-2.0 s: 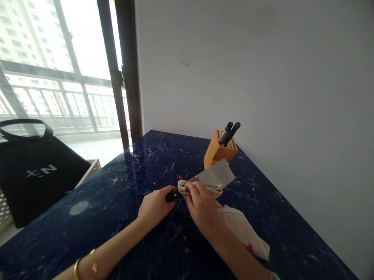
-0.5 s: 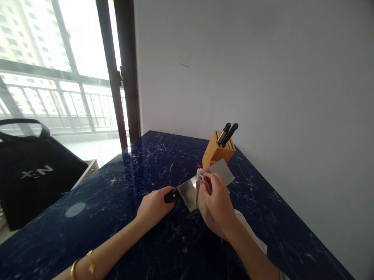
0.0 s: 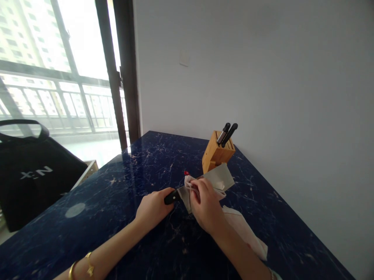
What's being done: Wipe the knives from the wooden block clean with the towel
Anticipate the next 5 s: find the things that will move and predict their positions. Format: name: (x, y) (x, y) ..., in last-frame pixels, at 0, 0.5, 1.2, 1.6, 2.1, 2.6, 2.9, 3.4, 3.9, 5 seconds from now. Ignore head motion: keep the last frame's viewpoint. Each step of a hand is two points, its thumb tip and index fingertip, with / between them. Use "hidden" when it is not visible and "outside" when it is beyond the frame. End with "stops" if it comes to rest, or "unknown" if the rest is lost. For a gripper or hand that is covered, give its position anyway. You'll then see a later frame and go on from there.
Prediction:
steel cleaver with black handle: (207, 177) (197, 192) (200, 190) (205, 177) (201, 179) (200, 178) (192, 185) stops
pale pink towel with red patterns: (235, 222) (218, 221) (223, 214) (238, 222) (236, 221) (236, 221) (240, 219) (240, 218) (239, 217) (216, 225)
right hand: (195, 191)/(190, 184) (210, 181)/(208, 175) (221, 177)/(220, 172) (199, 193)/(195, 190) (195, 202)/(188, 199) (198, 202)/(191, 197) (204, 194)/(198, 190) stops

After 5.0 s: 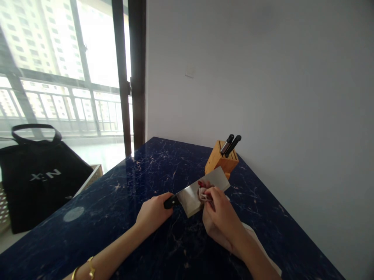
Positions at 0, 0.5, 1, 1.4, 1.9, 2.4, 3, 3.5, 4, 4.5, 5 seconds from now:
steel cleaver with black handle: (196, 193) (196, 190) (194, 179) (191, 182) (192, 181) (192, 180) (192, 179) (192, 180) (196, 184) stops
pale pink towel with red patterns: (220, 237) (220, 231) (236, 224) (238, 227) (235, 226) (235, 226) (233, 229) (234, 227) (231, 229) (229, 230) (227, 230)
left hand: (169, 206)/(174, 202) (167, 203)/(172, 198) (163, 199)/(168, 194) (164, 199)/(168, 195) (164, 199)/(167, 196) (164, 200)/(167, 196) (164, 199)/(168, 195) (164, 200)/(168, 196) (167, 201)/(170, 198) stops
right hand: (209, 202)/(202, 199) (208, 195)/(202, 194) (196, 191)/(190, 189) (199, 192)/(193, 186) (196, 199)/(189, 194) (196, 200)/(188, 194) (189, 207)/(182, 202) (196, 203)/(189, 196) (188, 211)/(179, 203) (184, 204)/(178, 196) (183, 203)/(176, 196)

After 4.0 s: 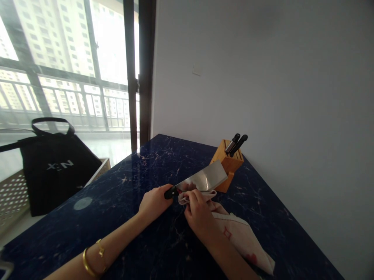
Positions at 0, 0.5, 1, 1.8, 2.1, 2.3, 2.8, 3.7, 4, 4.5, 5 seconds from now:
pale pink towel with red patterns: (233, 227) (231, 228) (229, 228) (230, 226) (235, 226) (235, 221) (218, 227) (219, 222) (219, 224) (206, 197) (227, 202)
left hand: (171, 196)/(174, 194) (172, 197)/(175, 194) (172, 197)/(175, 193) (170, 196)/(174, 192) (169, 194)/(173, 189) (168, 194)/(173, 188) (169, 194)/(173, 189) (170, 191)/(174, 186) stops
right hand: (191, 207)/(182, 198) (188, 200)/(182, 192) (186, 199)/(180, 192) (188, 196)/(181, 193) (193, 191)/(186, 188) (196, 189)/(191, 186) (212, 190)/(210, 185) (223, 175)/(219, 181) (217, 199)/(218, 198) (220, 200)/(214, 195) (195, 190)/(191, 186)

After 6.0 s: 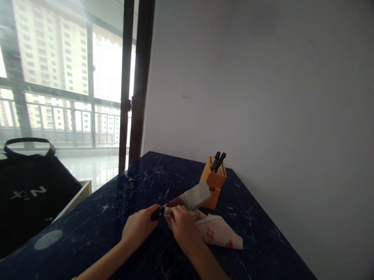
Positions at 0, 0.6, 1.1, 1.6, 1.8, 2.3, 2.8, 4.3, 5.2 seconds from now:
steel cleaver with black handle: (186, 199) (189, 199) (189, 203) (191, 208) (191, 207) (186, 214) (189, 205) (189, 210) (184, 214)
pale pink towel with red patterns: (212, 230) (213, 231) (213, 233) (213, 234) (215, 233) (224, 229) (216, 234) (217, 242) (230, 243)
left hand: (157, 217)/(160, 214) (155, 220)/(160, 217) (156, 221)/(161, 215) (155, 224)/(162, 216) (155, 224)/(163, 215) (155, 225)/(162, 216) (155, 226)/(161, 219) (155, 227)/(161, 220) (153, 224)/(160, 215)
right hand: (174, 214)/(169, 213) (175, 213)/(170, 212) (175, 220)/(171, 215) (177, 225)/(171, 218) (180, 224)/(173, 217) (200, 210)/(195, 204) (181, 219)/(175, 213) (182, 231)/(173, 227) (192, 215)/(188, 211)

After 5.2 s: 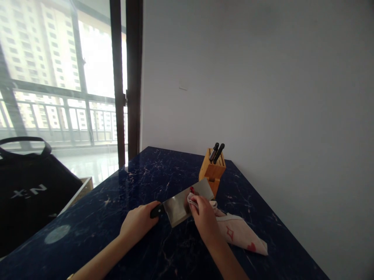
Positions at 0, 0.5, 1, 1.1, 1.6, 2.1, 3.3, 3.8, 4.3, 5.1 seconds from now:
steel cleaver with black handle: (185, 205) (191, 198) (182, 208) (191, 196) (192, 199) (189, 207) (193, 196) (184, 200) (185, 199) (188, 202)
pale pink towel with red patterns: (230, 229) (219, 232) (225, 231) (221, 231) (219, 232) (235, 228) (223, 232) (229, 231) (229, 232) (222, 235)
right hand: (193, 205)/(188, 201) (180, 209)/(176, 206) (190, 204)/(186, 197) (183, 214)/(176, 206) (182, 212)/(173, 205) (209, 195)/(206, 187) (189, 209)/(181, 201) (198, 205)/(193, 201) (197, 214)/(190, 210) (185, 228)/(177, 225)

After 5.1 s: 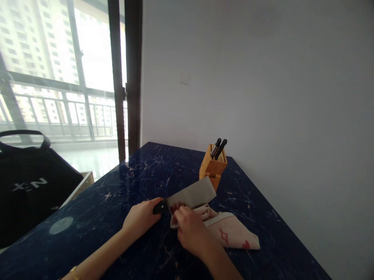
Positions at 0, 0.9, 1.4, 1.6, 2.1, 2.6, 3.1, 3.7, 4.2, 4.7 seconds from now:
steel cleaver with black handle: (189, 198) (185, 198) (194, 192) (193, 193) (195, 197) (198, 199) (196, 198) (197, 196) (197, 198) (185, 193)
pale pink towel with red patterns: (222, 229) (213, 235) (222, 236) (217, 237) (220, 242) (219, 244) (222, 245) (219, 245) (220, 246) (207, 250)
left hand: (158, 211)/(164, 202) (157, 211)/(163, 202) (160, 212)/(165, 204) (160, 212)/(164, 205) (164, 215)/(167, 209) (165, 216)/(168, 211) (163, 216)/(168, 208) (164, 215)/(167, 209) (164, 215)/(168, 209) (164, 208)/(167, 202)
right hand: (186, 222)/(178, 219) (195, 208)/(200, 204) (180, 205)/(177, 196) (174, 207)/(170, 205) (176, 208)/(173, 209) (179, 208)/(175, 210) (179, 211)/(177, 215) (179, 209)/(176, 212) (179, 211)/(176, 212) (192, 201)/(188, 200)

